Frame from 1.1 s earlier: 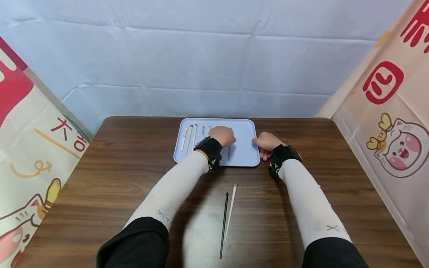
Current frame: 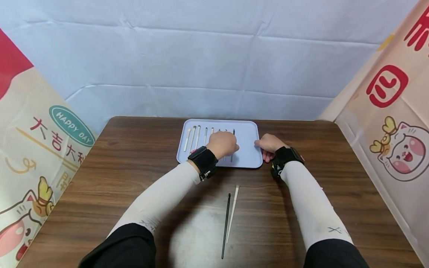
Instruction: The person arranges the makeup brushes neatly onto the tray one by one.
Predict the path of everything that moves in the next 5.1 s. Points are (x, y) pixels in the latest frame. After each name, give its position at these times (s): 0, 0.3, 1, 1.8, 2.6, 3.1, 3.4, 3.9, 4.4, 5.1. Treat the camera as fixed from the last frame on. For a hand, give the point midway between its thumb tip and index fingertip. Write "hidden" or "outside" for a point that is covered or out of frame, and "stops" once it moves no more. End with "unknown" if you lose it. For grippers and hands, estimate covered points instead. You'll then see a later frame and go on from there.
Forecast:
black makeup brush: (226, 225) (226, 225) (226, 225) (226, 225) (226, 225) (226, 225) (226, 225) (225, 224) (218, 215) (221, 202)
left hand: (237, 150) (234, 153) (230, 161) (225, 181) (226, 202) (228, 211) (227, 211) (228, 212) (225, 209) (230, 194)

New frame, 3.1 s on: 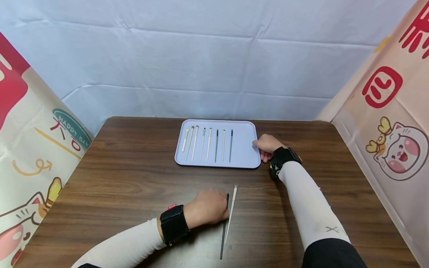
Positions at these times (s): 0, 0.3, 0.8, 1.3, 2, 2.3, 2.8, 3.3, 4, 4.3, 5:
black makeup brush: (225, 226) (225, 226) (223, 223) (216, 215) (219, 202) (222, 193) (228, 180) (235, 164) (240, 151) (239, 148) (235, 146)
left hand: (226, 210) (225, 211) (226, 212) (223, 209) (228, 194) (230, 186) (237, 174) (243, 160) (247, 147) (247, 144) (244, 139)

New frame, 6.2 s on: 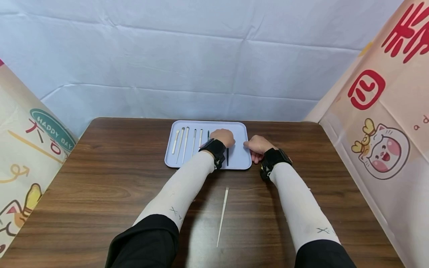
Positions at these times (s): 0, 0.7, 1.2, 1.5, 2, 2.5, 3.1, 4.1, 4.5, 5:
left hand: (236, 142) (235, 140) (235, 141) (234, 143) (232, 151) (229, 163) (225, 180) (226, 199) (224, 205) (225, 206)

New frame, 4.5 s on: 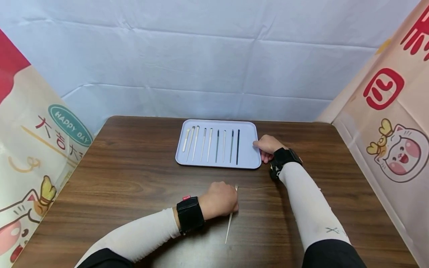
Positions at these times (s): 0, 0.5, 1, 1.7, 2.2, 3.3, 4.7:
white makeup brush: (231, 214) (230, 211) (231, 201) (235, 184) (238, 168) (243, 146) (245, 148)
left hand: (233, 204) (235, 205) (237, 196) (243, 181) (245, 164) (250, 142) (253, 138)

